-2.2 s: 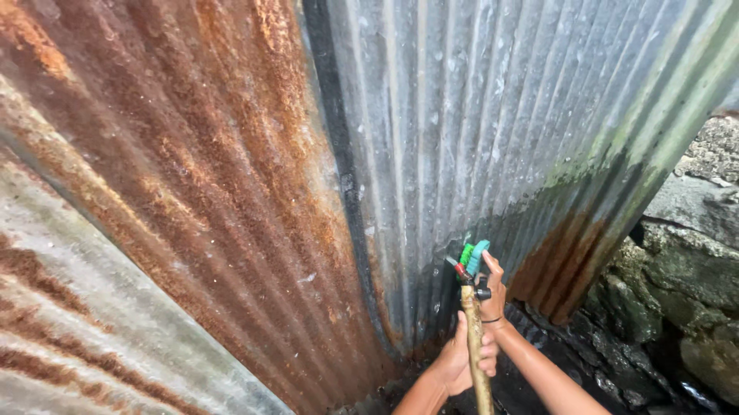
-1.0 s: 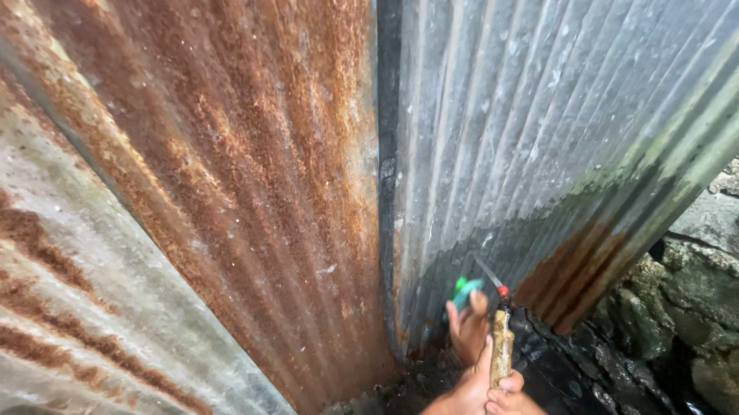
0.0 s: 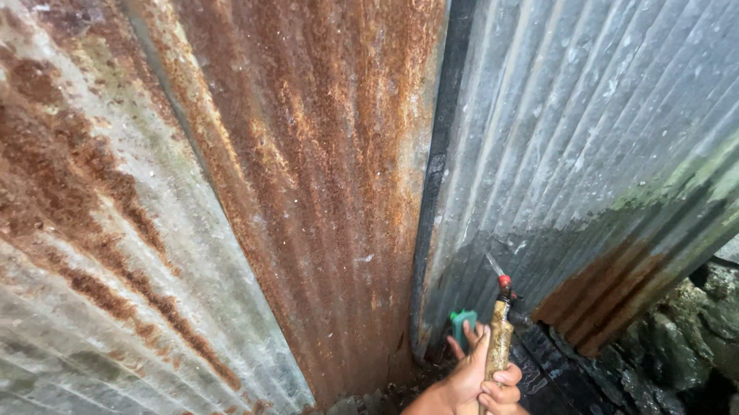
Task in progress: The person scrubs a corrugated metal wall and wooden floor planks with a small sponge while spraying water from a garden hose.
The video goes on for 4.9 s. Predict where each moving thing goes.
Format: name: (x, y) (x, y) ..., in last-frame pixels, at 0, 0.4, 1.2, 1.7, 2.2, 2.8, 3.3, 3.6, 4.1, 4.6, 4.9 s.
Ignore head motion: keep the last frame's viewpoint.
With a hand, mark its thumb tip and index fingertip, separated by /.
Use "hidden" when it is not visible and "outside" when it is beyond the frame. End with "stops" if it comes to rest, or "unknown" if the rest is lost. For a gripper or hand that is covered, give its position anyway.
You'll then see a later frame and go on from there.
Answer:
teal scrub brush with green bristles: (463, 325) (466, 260) (457, 321) (460, 282) (462, 272) (531, 347) (529, 349) (522, 352) (441, 363) (458, 344) (478, 314)
beige garden hose with red nozzle: (499, 340) (498, 333) (490, 344) (487, 340) (482, 338) (508, 381) (502, 394) (513, 398) (489, 402) (473, 378) (447, 358)
left hand: (487, 330)/(494, 380) (486, 319)/(489, 371) (482, 335)/(485, 387) (477, 332)/(480, 383) (472, 321)/(472, 372) (490, 354)/(509, 390) (498, 359)/(501, 397) (499, 373)/(520, 406) (487, 374)/(499, 404) (473, 364)/(472, 390) (446, 346)/(446, 371)
right hand: (447, 274)/(472, 257) (452, 268)/(480, 253) (451, 291)/(476, 273) (439, 280)/(469, 260) (443, 288)/(472, 275) (533, 340)/(523, 344) (537, 334)/(511, 336) (529, 339)/(504, 342) (487, 368)/(487, 367) (482, 349)/(486, 334) (477, 326)/(483, 311)

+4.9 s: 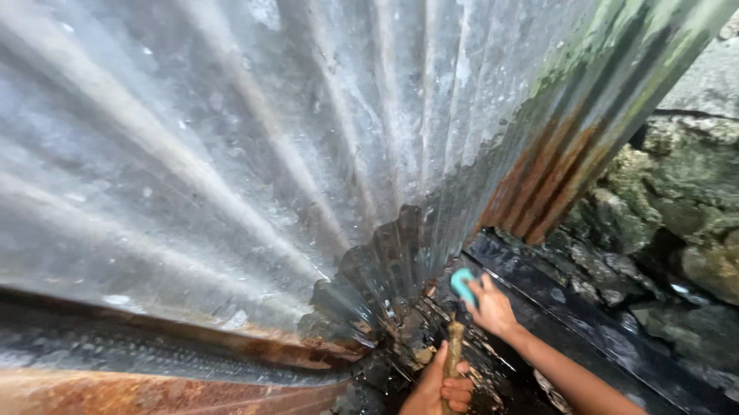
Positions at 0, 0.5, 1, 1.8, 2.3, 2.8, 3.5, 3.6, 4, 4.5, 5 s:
teal scrub brush with green bristles: (464, 286) (447, 321) (450, 315) (509, 257) (605, 333) (550, 347) (550, 347) (550, 347) (550, 347) (556, 316) outside
beige garden hose with red nozzle: (453, 357) (453, 351) (459, 353) (497, 349) (528, 363) outside outside outside (548, 370) (490, 338) (534, 378)
left hand: (447, 343)/(457, 374) (446, 334)/(456, 366) (453, 332)/(463, 363) (490, 339)/(492, 372) (526, 342)/(526, 374) (593, 377)/(604, 411) outside outside (591, 383)/(568, 363) (504, 342)/(489, 334) (565, 386)/(536, 375)
right hand: (468, 300)/(468, 281) (439, 290)/(436, 285) (463, 300)/(465, 282) (502, 269)/(505, 250) (591, 339)/(608, 348) outside outside outside (586, 392)/(585, 389) (537, 337)/(559, 316) outside

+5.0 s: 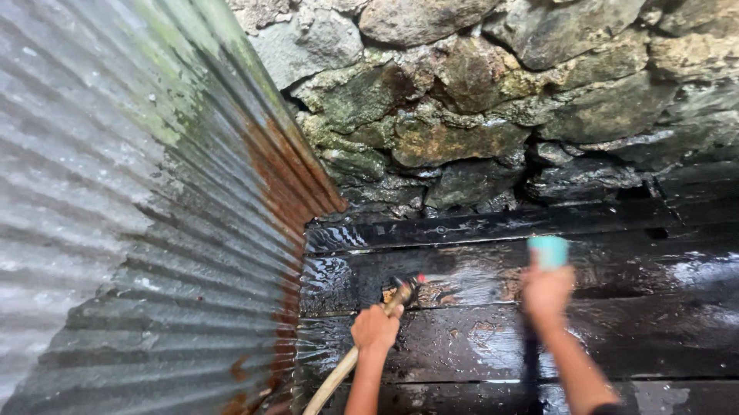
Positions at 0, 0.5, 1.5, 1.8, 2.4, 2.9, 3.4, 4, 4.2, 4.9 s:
teal scrub brush with green bristles: (547, 255) (522, 272) (572, 332) (689, 347) (721, 376) (704, 372) outside outside (557, 366) (435, 351)
beige garden hose with red nozzle: (382, 317) (408, 324) (494, 344) (503, 344) (532, 356) (538, 360) (556, 365) (541, 352) (493, 332) (352, 350)
left hand: (400, 307)/(386, 313) (429, 323)/(407, 328) (516, 351)/(491, 346) (524, 353)/(496, 352) (556, 363)/(523, 361) (564, 370)/(533, 364) (581, 378)/(548, 368) (558, 360)/(531, 355) (509, 328)/(499, 327) (369, 337)/(355, 347)
right hand: (527, 263)/(544, 270) (516, 293)/(526, 285) (571, 351)/(581, 338) (652, 361)/(678, 351) (678, 378)/(707, 366) (667, 381)/(691, 366) outside outside (559, 395)/(566, 365) (455, 372)/(447, 345)

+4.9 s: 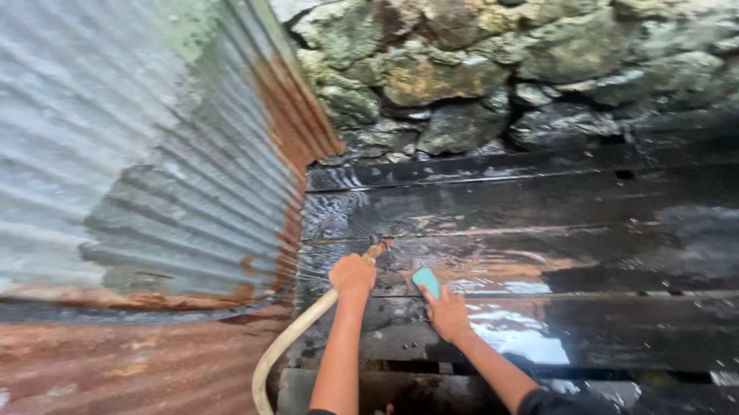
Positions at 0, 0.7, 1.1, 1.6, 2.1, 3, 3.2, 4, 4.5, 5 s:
teal scrub brush with green bristles: (426, 282) (384, 239) (448, 228) (466, 242) (365, 257) (315, 291) (320, 334) (329, 269) (352, 267) (374, 317)
beige garden hose with red nozzle: (356, 270) (341, 263) (340, 257) (335, 265) (276, 334) (241, 334) (249, 346) (260, 348) (273, 337) (287, 326)
left hand: (372, 259)/(358, 269) (354, 251)/(341, 263) (348, 256)/(340, 262) (328, 277)/(321, 278) (286, 331)/(273, 340) (256, 320)/(248, 334) (261, 332)/(253, 335) (268, 336)/(266, 336) (283, 329)/(281, 326) (298, 318)/(296, 317)
right hand: (444, 298)/(438, 275) (386, 259)/(386, 241) (431, 243)/(452, 236) (457, 261)/(457, 241) (370, 278)/(366, 258) (324, 309)/(324, 294) (334, 339)/(323, 329) (334, 288)/(326, 274) (360, 289)/(352, 276) (381, 335)/(365, 319)

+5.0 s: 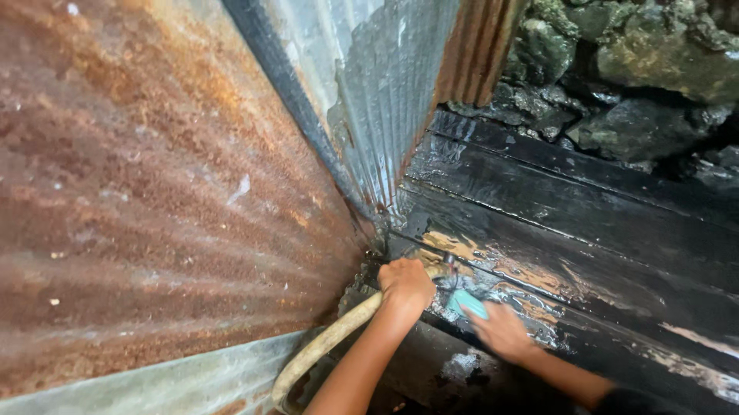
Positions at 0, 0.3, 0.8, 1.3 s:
teal scrub brush with green bristles: (469, 305) (438, 283) (446, 293) (462, 309)
beige garden hose with red nozzle: (404, 282) (410, 263) stops
left hand: (421, 280)/(414, 277) (429, 256)/(423, 258) stops
right hand: (470, 326)/(458, 304) (435, 300)/(431, 285) (451, 315)/(440, 293) (463, 329)/(449, 306)

